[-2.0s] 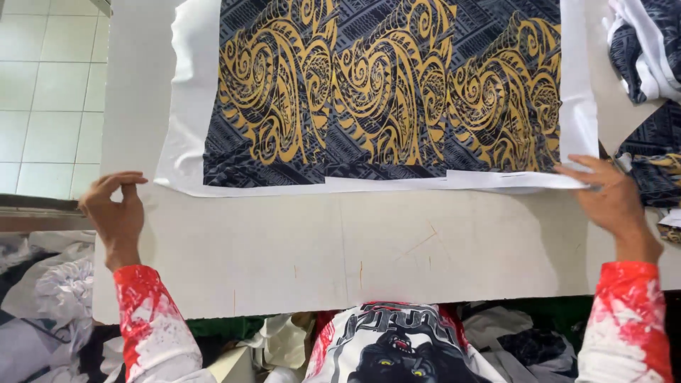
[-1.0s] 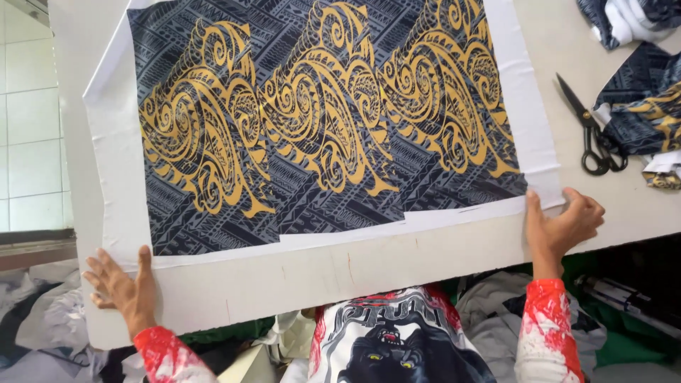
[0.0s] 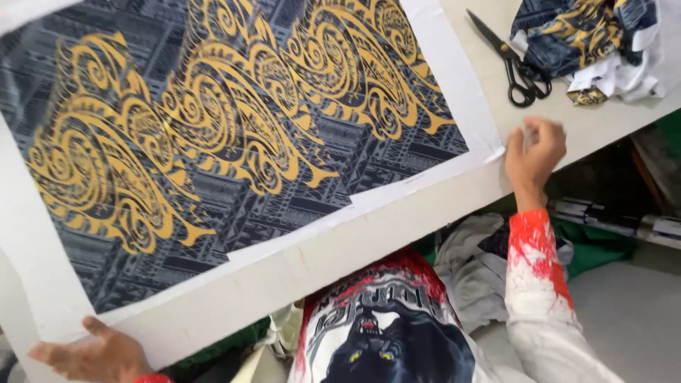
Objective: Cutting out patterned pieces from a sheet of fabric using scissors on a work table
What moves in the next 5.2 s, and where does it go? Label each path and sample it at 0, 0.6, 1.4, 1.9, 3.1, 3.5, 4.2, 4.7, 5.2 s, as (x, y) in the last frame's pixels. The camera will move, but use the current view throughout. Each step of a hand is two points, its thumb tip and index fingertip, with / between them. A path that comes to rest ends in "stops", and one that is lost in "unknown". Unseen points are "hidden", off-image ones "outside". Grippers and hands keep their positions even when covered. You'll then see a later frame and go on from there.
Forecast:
black tailor scissors: (509, 57) (546, 53) (585, 76) (551, 208) (531, 181) (532, 177) (529, 159) (528, 143) (526, 121)
left hand: (84, 314)/(35, 346) (153, 307)/(111, 342) (145, 314)/(120, 340) unknown
right hand: (523, 127)/(525, 119) (528, 96)/(523, 88) (533, 118)/(536, 108) (557, 265)/(527, 246) (505, 244)/(504, 216) (507, 242)/(508, 212) (502, 224)/(501, 198) (501, 211)/(499, 185) (496, 189)/(493, 166)

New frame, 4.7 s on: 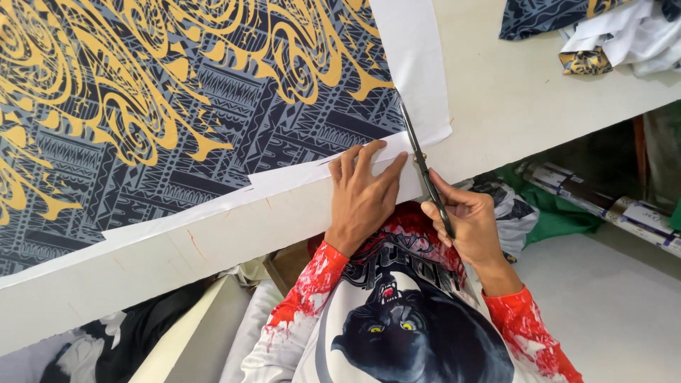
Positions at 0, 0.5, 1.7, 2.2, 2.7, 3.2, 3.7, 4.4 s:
black tailor scissors: (420, 162) (416, 138) (404, 100) (400, 91) (399, 76) (392, 65) (386, 50) (375, 24)
left hand: (393, 172)/(404, 158) (393, 171)/(403, 157) (392, 171)/(403, 155) (409, 176)/(410, 149) stops
right hand: (422, 209)/(430, 176) (419, 184)/(424, 152) (410, 148)/(413, 122) (402, 139)/(407, 113) (406, 123)/(407, 110) (399, 114)/(403, 89) (391, 92)/(394, 69) (378, 63)/(383, 37)

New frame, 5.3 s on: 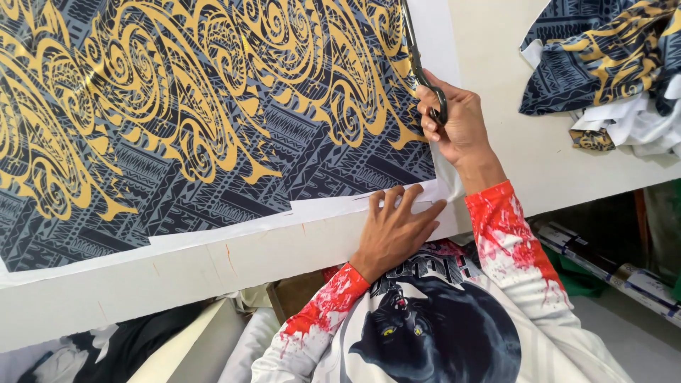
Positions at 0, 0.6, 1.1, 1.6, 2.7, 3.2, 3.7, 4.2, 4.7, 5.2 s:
black tailor scissors: (415, 59) (413, 30) (412, 10) outside outside outside outside outside outside outside
right hand: (420, 90)/(417, 70) (418, 59)/(422, 71) (414, 40)/(425, 59) (410, 21)/(420, 38) outside outside outside outside outside outside

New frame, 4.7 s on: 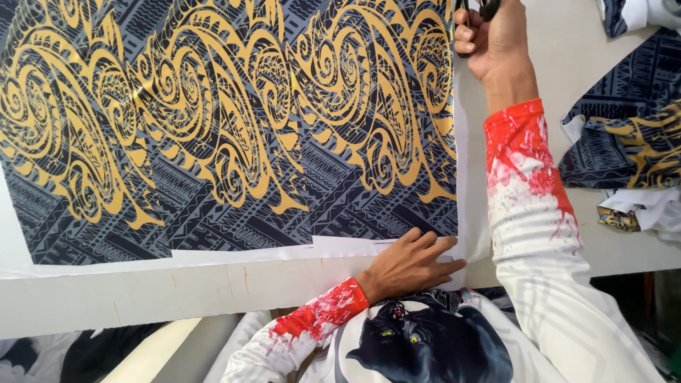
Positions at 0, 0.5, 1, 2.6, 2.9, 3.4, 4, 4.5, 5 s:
black tailor scissors: (475, 13) outside outside outside (499, 14) (509, 210) (432, 281) (331, 320) (319, 297)
white fabric strip: hidden hidden (474, 157) (474, 157) (473, 156) (486, 234) hidden hidden hidden
left hand: (453, 276)/(463, 261) (451, 281)/(462, 264) (453, 280)/(461, 266) (450, 281)/(459, 265) (452, 280)/(459, 265) (461, 351)/(471, 357) (346, 310)/(351, 311) (282, 263)/(284, 261) (284, 263)/(292, 259)
right hand: outside/(476, 6) outside outside outside (480, 27)/outside (505, 246)/(510, 213) (412, 320)/(436, 293) (327, 376)/(338, 336) (307, 343)/(322, 312)

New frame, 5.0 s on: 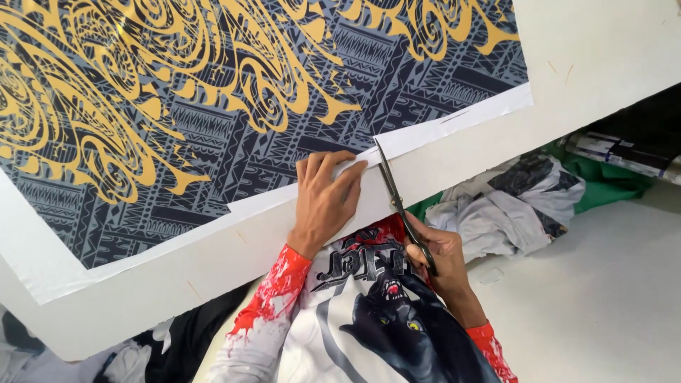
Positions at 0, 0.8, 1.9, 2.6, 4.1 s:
black tailor scissors: (399, 205) (395, 192) (387, 169) (382, 155) (366, 114)
right hand: (405, 252)/(407, 219) (400, 239)/(402, 208) (393, 219)/(398, 187) (388, 205)/(394, 173) (375, 165)/(378, 137)

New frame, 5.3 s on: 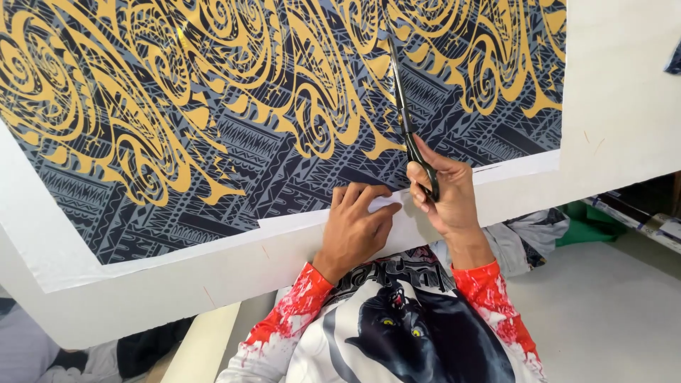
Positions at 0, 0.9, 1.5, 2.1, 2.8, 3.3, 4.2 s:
black tailor scissors: (405, 117) (401, 87) (399, 66) (394, 41) (390, 21) outside outside
right hand: (408, 168)/(412, 141) (411, 133)/(410, 111) (410, 113)/(407, 92) (405, 90)/(402, 74) (396, 64)/(397, 49) (402, 46)/(398, 38) (385, 14)/outside

